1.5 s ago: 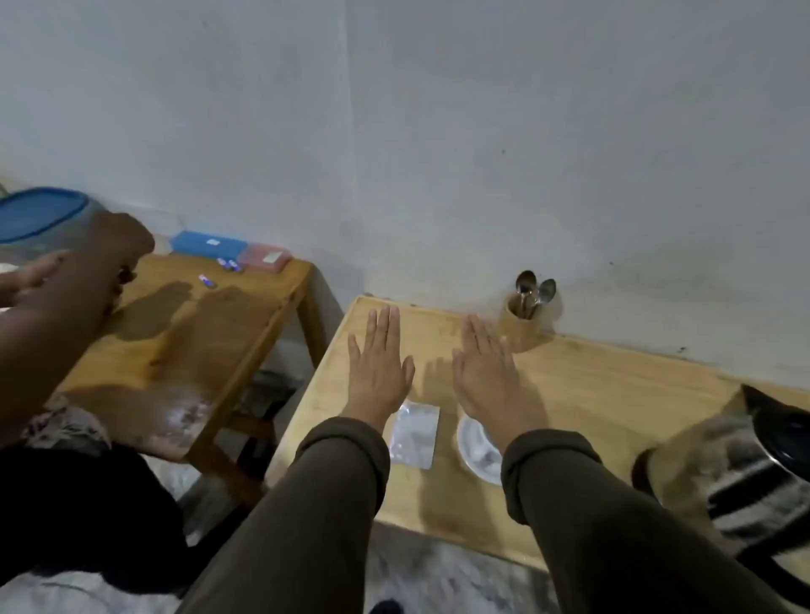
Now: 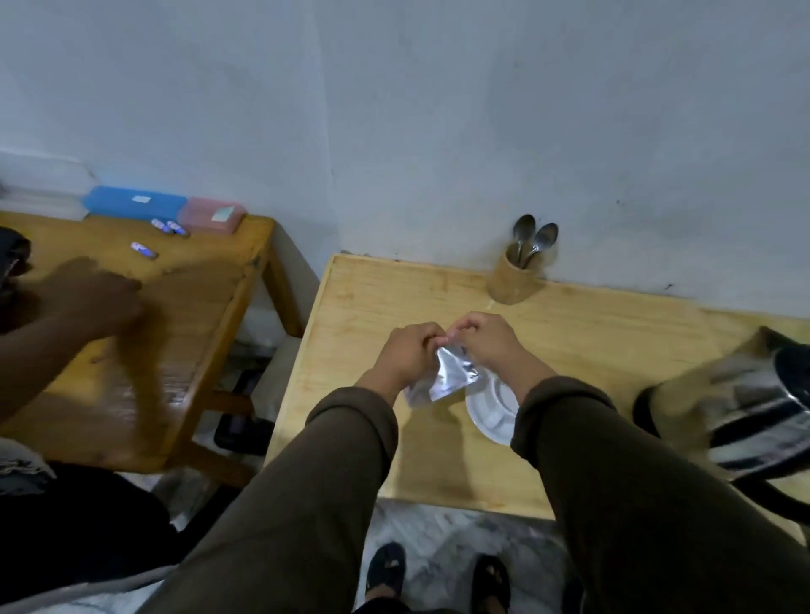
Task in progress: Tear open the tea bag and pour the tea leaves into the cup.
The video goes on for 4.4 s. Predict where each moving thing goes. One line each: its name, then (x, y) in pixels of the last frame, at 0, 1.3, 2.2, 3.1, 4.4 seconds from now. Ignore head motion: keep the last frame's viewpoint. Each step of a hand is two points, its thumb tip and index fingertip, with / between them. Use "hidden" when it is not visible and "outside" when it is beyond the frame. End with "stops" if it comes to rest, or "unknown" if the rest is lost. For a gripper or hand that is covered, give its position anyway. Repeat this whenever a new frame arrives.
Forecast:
silver foil tea packet: (443, 373) (538, 382) (533, 391) (518, 409) (541, 381)
left hand: (441, 339)/(441, 348) (522, 337)/(540, 348) (510, 334)/(515, 342) (503, 367)/(492, 373) (510, 368)/(511, 375)
right hand: (448, 337)/(450, 338) (543, 336)/(538, 334) (558, 381)/(565, 382) (553, 420)/(532, 401) (545, 378)/(555, 391)

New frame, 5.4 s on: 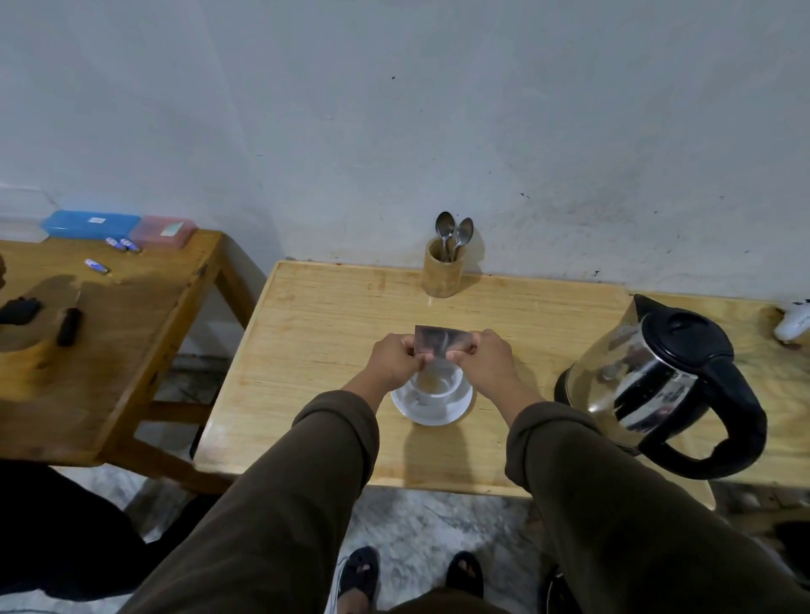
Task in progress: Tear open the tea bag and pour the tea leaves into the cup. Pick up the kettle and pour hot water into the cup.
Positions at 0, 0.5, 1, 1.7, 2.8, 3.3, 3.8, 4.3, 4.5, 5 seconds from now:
silver foil tea packet: (439, 344) (442, 345) (440, 350) (441, 348) (430, 367) (419, 352) (352, 380) stops
left hand: (429, 355)/(430, 358) (433, 354)/(431, 354) (429, 358)/(427, 358) (438, 362)/(428, 363) (417, 362)/(414, 359) (401, 367)/(399, 350) (338, 399)/(337, 386) (340, 401)/(335, 382) (362, 406)/(351, 381) (436, 421)/(397, 386)
right hand: (449, 352)/(456, 355) (450, 353)/(450, 354) (457, 350)/(455, 348) (448, 354)/(471, 359) (455, 364)/(443, 359) (427, 367)/(436, 348) (354, 397)/(362, 392) (361, 387)/(360, 385) (397, 371)/(388, 366) (611, 381)/(600, 358)

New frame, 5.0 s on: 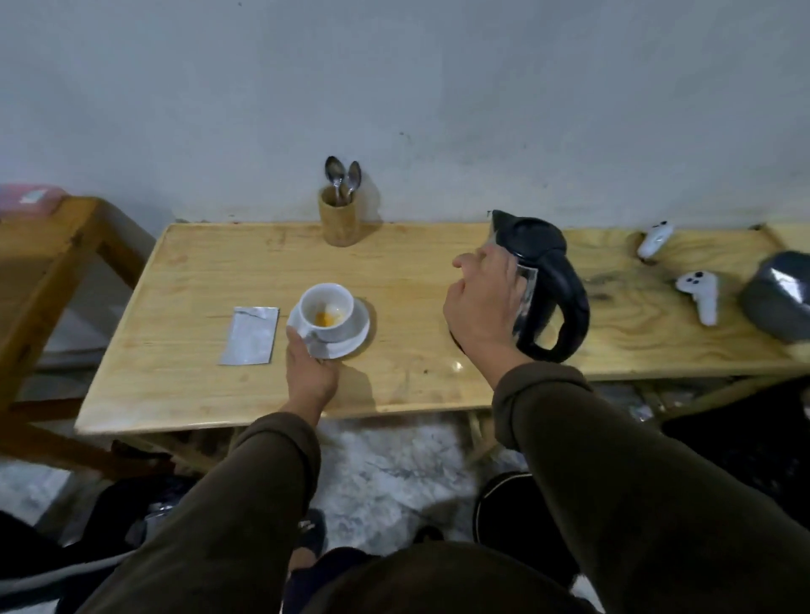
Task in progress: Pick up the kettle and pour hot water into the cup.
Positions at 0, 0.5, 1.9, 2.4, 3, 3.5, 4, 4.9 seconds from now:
steel kettle with black handle: (521, 285) (509, 290) (436, 303) (428, 302) (430, 299) (436, 300) (436, 300) (449, 295)
left hand: (329, 352)/(291, 325) (352, 365)/(294, 338) (340, 368)/(293, 337) (341, 375)/(292, 338) (342, 375)/(292, 338) (341, 376)/(293, 339) (342, 376)/(292, 338) (344, 381)/(298, 341)
right hand: (466, 282)/(459, 264) (555, 308)/(574, 289) (437, 246)/(429, 235) (418, 240)/(413, 232) (421, 233)/(415, 226) (419, 233)/(412, 228) (418, 230)/(413, 226) (486, 248)/(482, 235)

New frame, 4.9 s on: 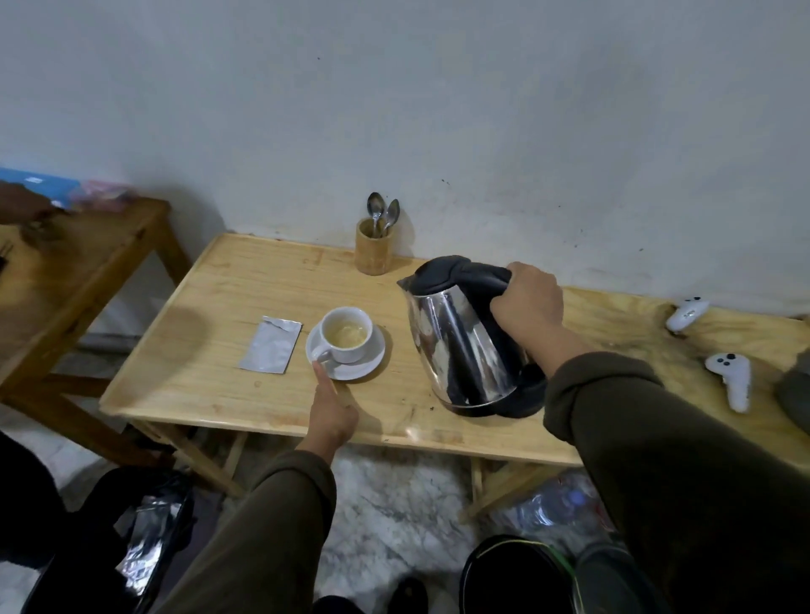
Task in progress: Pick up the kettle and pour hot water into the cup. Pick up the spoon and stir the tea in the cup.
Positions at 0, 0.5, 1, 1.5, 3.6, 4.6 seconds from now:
steel kettle with black handle: (464, 335) (533, 333) (532, 338) (518, 334) stops
metal spoon: (375, 219) (375, 219) (375, 219) (375, 219) (371, 212) (353, 294)
left hand: (349, 403)/(314, 357) (356, 405)/(332, 366) (369, 415)/(332, 369) (354, 404)/(336, 371) (310, 350)/(316, 361) (313, 358)/(317, 360)
right hand: (505, 296)/(503, 282) (587, 342)/(591, 332) (584, 354)/(587, 345) (562, 354)/(603, 323) (366, 226)/(371, 222) (360, 299)/(347, 290)

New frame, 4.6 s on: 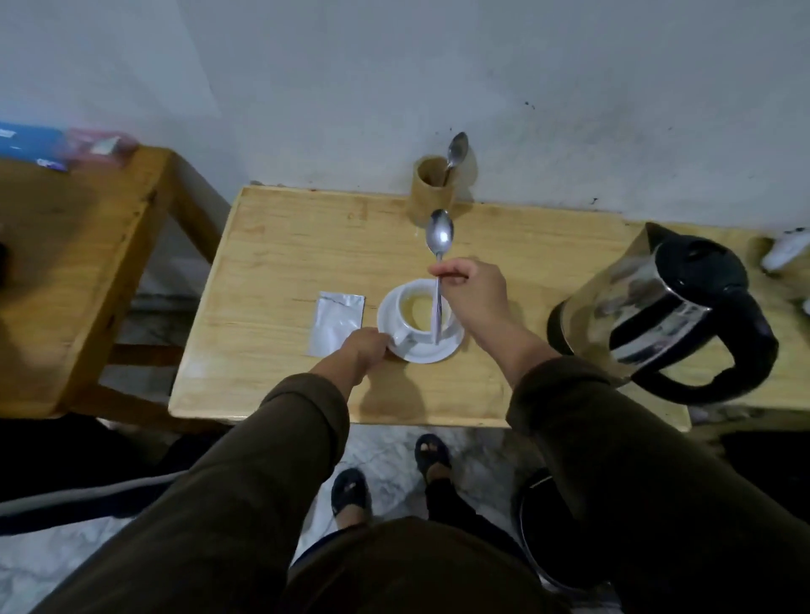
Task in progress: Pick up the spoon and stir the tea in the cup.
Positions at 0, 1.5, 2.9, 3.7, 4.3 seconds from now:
metal spoon: (438, 272) (442, 295) (443, 298) (441, 287) (429, 323)
right hand: (450, 280)/(431, 268) (437, 280)/(439, 296) (437, 282)/(442, 296) (439, 277)/(439, 288) (431, 329)/(426, 322)

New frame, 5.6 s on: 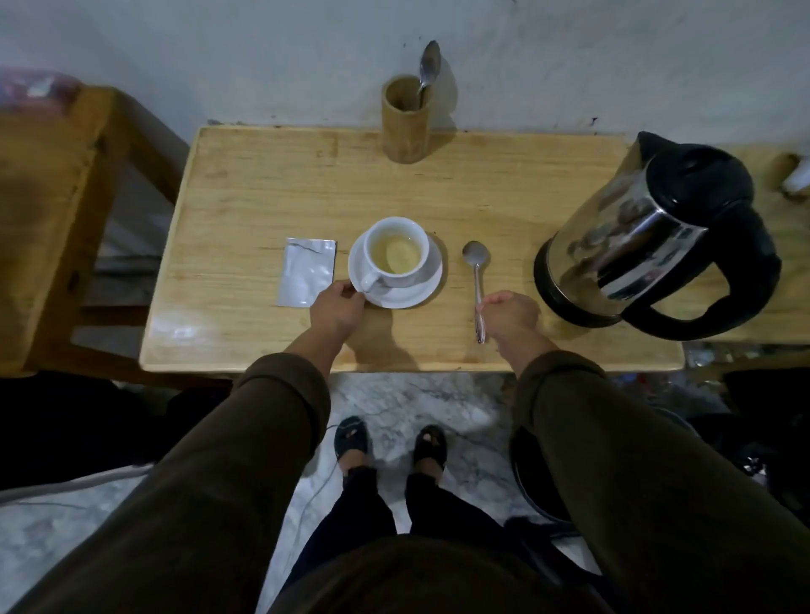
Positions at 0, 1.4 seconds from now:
left hand: (361, 290)/(356, 284) (342, 324)/(334, 309)

